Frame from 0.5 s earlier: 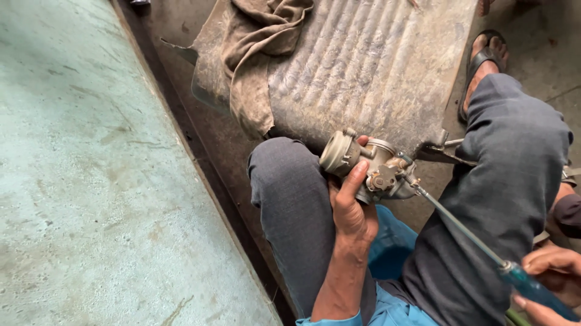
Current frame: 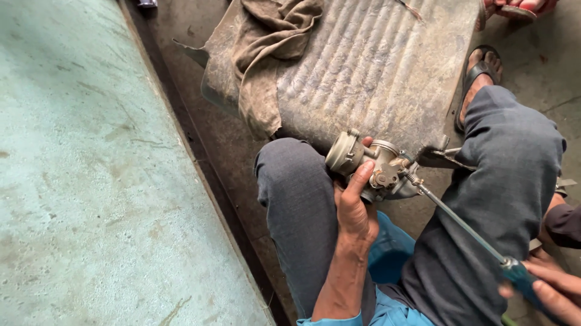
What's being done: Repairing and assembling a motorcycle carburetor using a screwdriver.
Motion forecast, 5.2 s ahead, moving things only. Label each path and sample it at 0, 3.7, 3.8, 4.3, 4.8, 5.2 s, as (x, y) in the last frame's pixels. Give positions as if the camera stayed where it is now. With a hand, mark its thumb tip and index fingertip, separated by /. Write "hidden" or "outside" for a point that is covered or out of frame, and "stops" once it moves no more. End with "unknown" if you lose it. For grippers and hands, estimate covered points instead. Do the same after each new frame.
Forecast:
metal motorcycle carburetor: (375, 168) (389, 124) (387, 125) (366, 108) (359, 107) (348, 85)
long screwdriver with teal handle: (495, 254) (527, 171) (527, 143) (472, 79) (482, 169) (431, 160)
left hand: (370, 165)/(357, 140) (371, 92)/(357, 98) (372, 91)/(372, 108) (362, 80)/(352, 95) (363, 73)/(329, 61) (381, 96)/(378, 73)
right hand: (542, 280)/(523, 259) outside (573, 163)/(576, 126) (543, 31)/(519, 35) (536, 188)/(576, 205) (442, 194)/(453, 162)

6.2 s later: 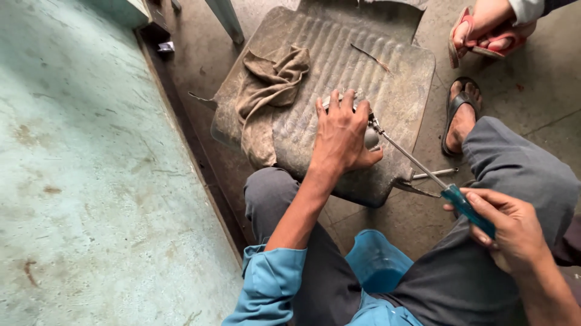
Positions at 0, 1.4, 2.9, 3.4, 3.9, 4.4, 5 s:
long screwdriver with teal handle: (439, 182) (431, 180) (446, 185) (436, 183) (434, 198) (432, 201) (422, 200)
right hand: (471, 201)/(458, 192) (452, 221)/(456, 199) (462, 211)/(467, 189) (456, 221)/(458, 198) (450, 236)/(469, 210) (453, 227)/(454, 217) (435, 230)/(446, 211)

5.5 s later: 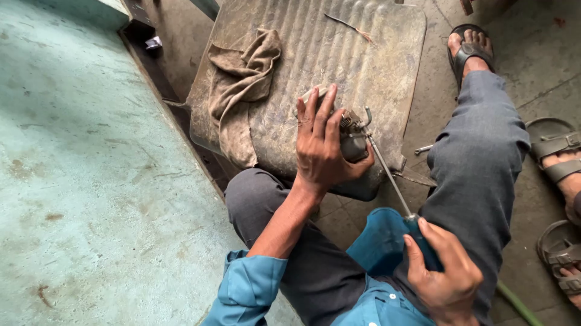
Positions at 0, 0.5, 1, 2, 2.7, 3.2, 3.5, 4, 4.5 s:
metal motorcycle carburetor: (339, 123) (330, 121) (327, 120) (330, 117) (335, 118) (334, 114) (334, 113) (340, 107) (341, 108)
long screwdriver with teal handle: (406, 207) (400, 202) (399, 197) (404, 187) (406, 190) (406, 182) (412, 179) (418, 169) (417, 171)
left hand: (364, 139)/(343, 109) (360, 134)/(334, 107) (358, 131)/(331, 105) (359, 131)/(335, 103) (364, 131)/(338, 100) (363, 130)/(336, 95) (364, 130)/(338, 95) (369, 125)/(343, 83) (374, 129)/(348, 87)
right hand: (408, 238)/(419, 223) (406, 234)/(421, 214) (399, 233)/(416, 208) (412, 221)/(428, 192) (415, 224)/(434, 195) (407, 220)/(405, 193) (440, 206)/(427, 184) (430, 202)/(430, 177) (431, 202)/(440, 169)

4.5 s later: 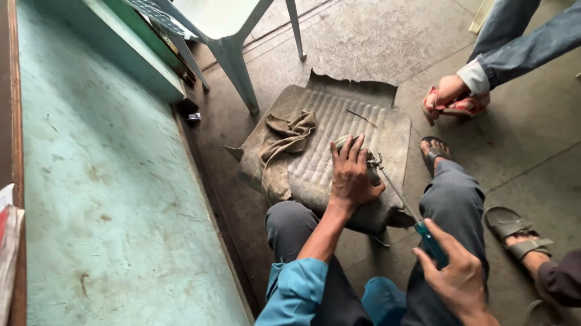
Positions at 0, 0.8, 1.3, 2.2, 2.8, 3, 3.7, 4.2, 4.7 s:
metal motorcycle carburetor: (359, 162) (361, 160) (359, 159) (362, 155) (357, 154) (357, 154) stops
long screwdriver with teal handle: (414, 216) (410, 212) (411, 211) (409, 214) (406, 212) (407, 212) (401, 213) (394, 212) (402, 210)
left hand: (381, 180)/(366, 147) (381, 180)/(368, 148) (380, 179)/(365, 144) (381, 176)/(369, 141) (377, 179)/(364, 143) (377, 178)/(364, 144) (374, 176)/(361, 143) (373, 172)/(359, 135) (372, 174)/(358, 140)
right hand: (426, 242)/(431, 215) (421, 232)/(421, 219) (426, 227)/(430, 218) (412, 227)/(406, 239) (411, 231)/(418, 226) (413, 229)/(412, 234) (420, 226)/(399, 238) (405, 227)/(387, 230) (409, 226)/(413, 216)

